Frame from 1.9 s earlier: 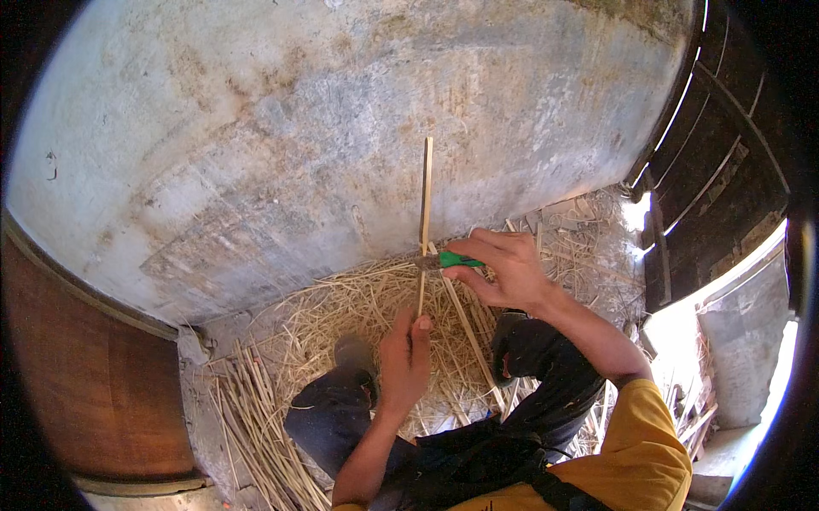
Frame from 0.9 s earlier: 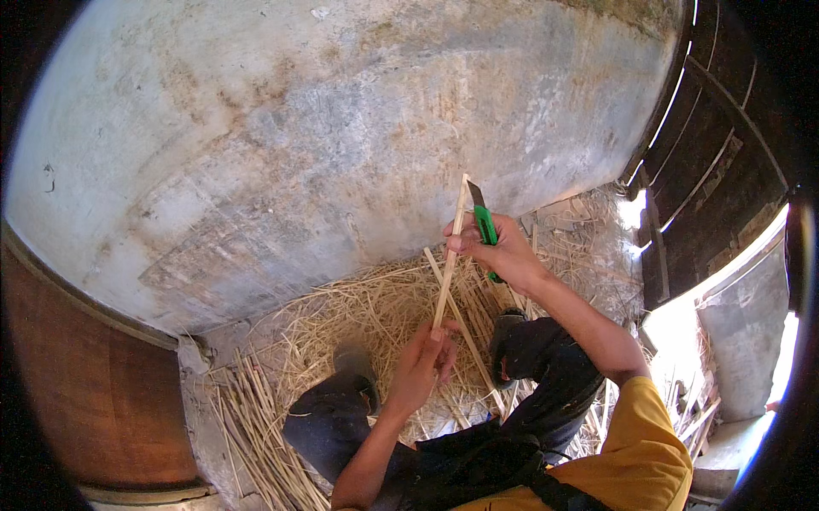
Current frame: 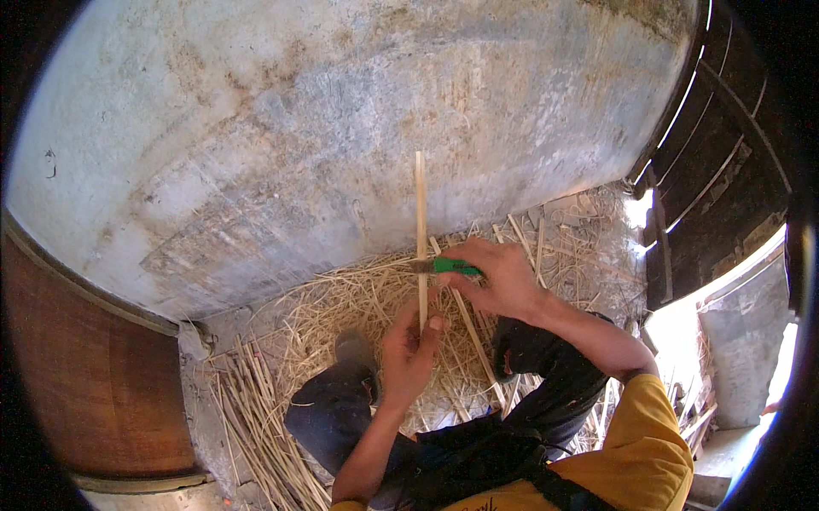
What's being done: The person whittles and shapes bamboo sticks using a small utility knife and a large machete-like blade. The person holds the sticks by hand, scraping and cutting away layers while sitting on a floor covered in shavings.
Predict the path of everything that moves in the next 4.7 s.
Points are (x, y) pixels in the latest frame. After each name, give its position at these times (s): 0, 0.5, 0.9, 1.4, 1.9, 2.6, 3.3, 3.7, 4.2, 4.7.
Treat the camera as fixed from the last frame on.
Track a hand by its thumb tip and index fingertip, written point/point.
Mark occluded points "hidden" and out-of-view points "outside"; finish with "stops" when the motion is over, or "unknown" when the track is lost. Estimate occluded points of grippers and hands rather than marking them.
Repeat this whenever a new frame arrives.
green utility knife: (450, 266) (491, 214) (457, 271) (438, 296) (434, 289) (454, 219) (444, 269) (438, 293) (434, 294) (436, 280)
thin bamboo strip: (422, 248) (462, 246) (423, 231) (411, 226) (409, 229) (427, 242) (412, 232) (415, 228) (407, 234) (408, 231)
left hand: (432, 316)/(434, 292) (447, 322)/(451, 307) (434, 318)/(442, 318) (422, 315)/(428, 315) (413, 316)/(420, 314) (429, 320)/(429, 326) (408, 310)/(420, 312) (420, 311)/(426, 311) (419, 314)/(420, 317) (421, 317)/(418, 307)
right hand: (447, 280)/(448, 259) (461, 230)/(459, 227) (455, 283)/(453, 264) (437, 314)/(437, 291) (434, 304)/(433, 280) (455, 228)/(459, 215) (440, 281)/(441, 263) (437, 306)/(436, 288) (429, 305)/(430, 286) (435, 291)/(437, 274)

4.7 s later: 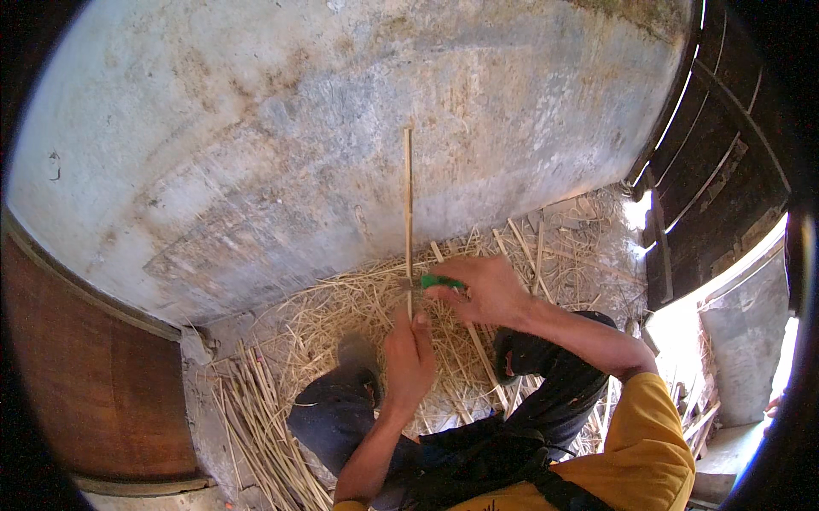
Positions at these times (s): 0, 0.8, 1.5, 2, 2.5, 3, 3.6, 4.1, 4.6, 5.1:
green utility knife: (436, 281) (457, 233) (448, 239) (524, 160) (499, 204) (470, 229) (442, 274) (521, 175) (448, 280) (484, 191)
thin bamboo strip: (408, 234) (422, 233) (425, 237) (438, 232) (454, 240) (433, 250) (419, 252) (440, 267) (427, 252) (439, 266)
left hand: (422, 317)/(419, 308) (424, 317)/(427, 315) (413, 314)/(411, 314) (421, 315)/(415, 319) (431, 313)/(425, 315) (430, 312)/(426, 312) (422, 315)/(429, 316) (439, 326)/(434, 330) (423, 315)/(431, 327) (426, 326)/(429, 336)
right hand: (436, 292)/(437, 275) (449, 245)/(454, 227) (446, 252)/(451, 234) (518, 156)/(526, 162) (468, 207)/(461, 204) (465, 238)/(460, 232) (439, 290)/(444, 270) (516, 175)/(521, 178) (449, 293)/(450, 271) (480, 199)/(485, 193)

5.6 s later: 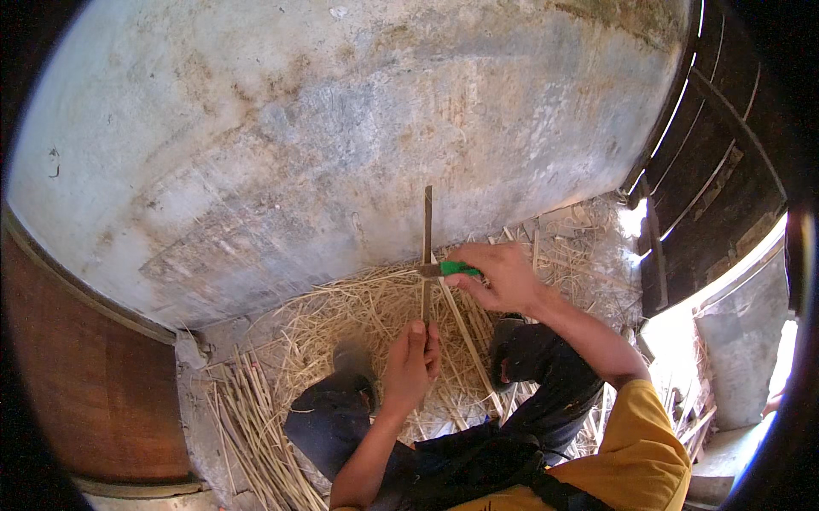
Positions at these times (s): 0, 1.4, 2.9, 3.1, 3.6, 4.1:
green utility knife: (453, 268) (471, 224) (439, 256) (555, 145) (431, 275) (459, 238)
thin bamboo strip: (427, 266) (436, 265) (411, 257) (380, 258) (415, 248) (429, 256)
left hand: (416, 321)/(434, 337) (424, 319)/(437, 333) (409, 315)/(408, 319) (385, 310)/(381, 315) (403, 312)/(416, 310) (416, 318)/(418, 310)
right hand: (450, 278)/(456, 262) (466, 230)/(460, 223) (439, 266)/(445, 254) (542, 140)/(547, 142) (432, 288)/(434, 268) (444, 271)/(447, 255)

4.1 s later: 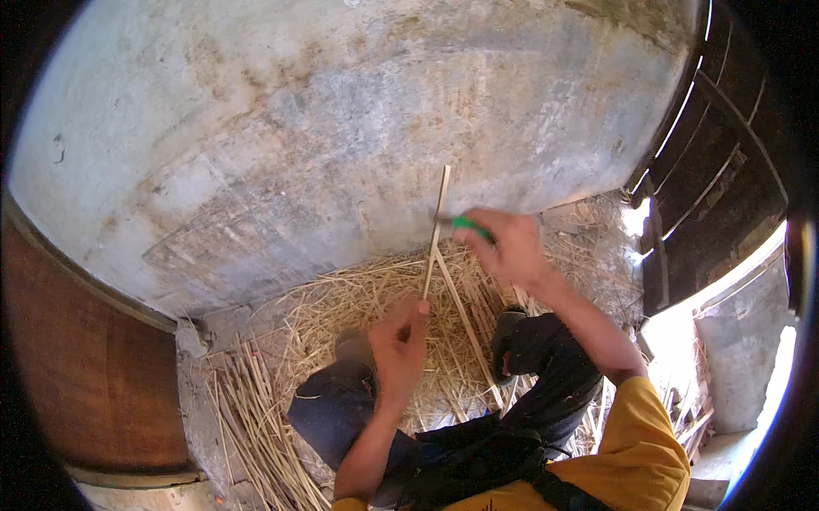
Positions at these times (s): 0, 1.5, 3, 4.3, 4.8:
green utility knife: (466, 225) (444, 282) (509, 202) (494, 226) (493, 229)
thin bamboo strip: (435, 243) (432, 223) (461, 235) (457, 242) (457, 245)
left hand: (421, 305)/(423, 297) (424, 308)/(423, 313) (425, 313)/(436, 328) (444, 307)/(451, 311) (444, 311)/(446, 311)
right hand: (450, 257)/(454, 242) (445, 293)/(448, 275) (494, 196)/(476, 194) (461, 243)/(462, 241) (464, 242)/(463, 240)

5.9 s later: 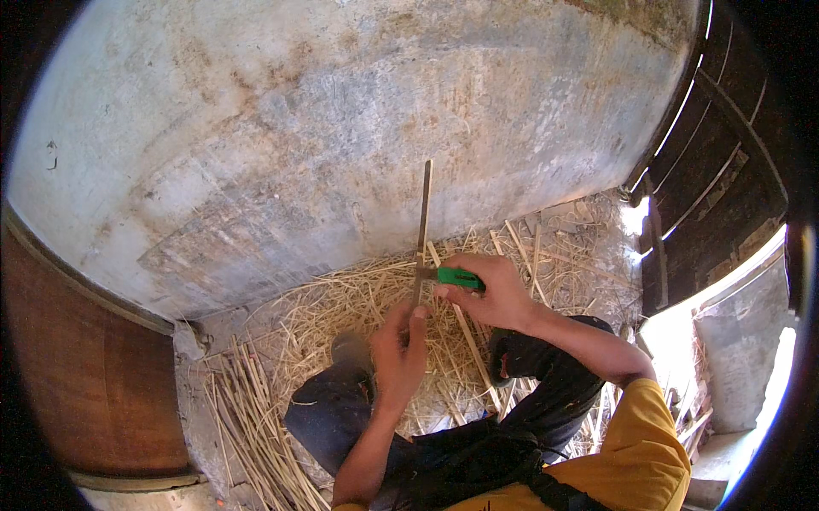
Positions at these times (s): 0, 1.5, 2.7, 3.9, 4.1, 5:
green utility knife: (454, 276) (442, 289) (463, 263) (516, 161) (510, 195) (500, 225)
thin bamboo strip: (421, 245) (418, 245) (436, 260) (452, 267) (442, 267) (440, 267)
right hand: (443, 291)/(444, 271) (442, 301)/(440, 279) (456, 271)/(457, 255) (509, 163)/(516, 167) (505, 182)/(491, 188) (471, 241)/(467, 226)

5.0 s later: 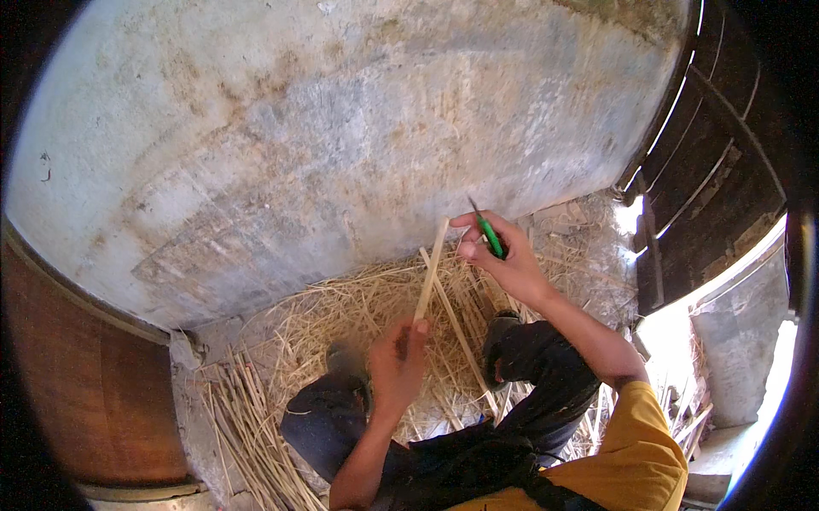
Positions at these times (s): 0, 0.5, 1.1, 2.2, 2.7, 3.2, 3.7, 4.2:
green utility knife: (489, 233) (437, 295) (437, 282) (468, 241) (471, 243) (485, 245) (457, 264) (458, 247)
thin bamboo strip: (430, 276) (415, 276) (412, 276) (423, 276) (429, 277) (414, 277) (408, 298) (404, 282)
left hand: (422, 324)/(425, 326) (414, 323)/(414, 319) (411, 322)/(413, 327) (414, 323)/(431, 327) (421, 322)/(429, 324) (406, 323)/(419, 326) (413, 330)/(411, 328) (399, 319)/(412, 323)
right hand: (460, 249)/(456, 234) (435, 308)/(437, 286) (439, 293)/(439, 275) (437, 263)/(432, 257) (442, 261)/(440, 263) (486, 256)/(484, 231) (467, 275)/(461, 254) (462, 255)/(463, 246)

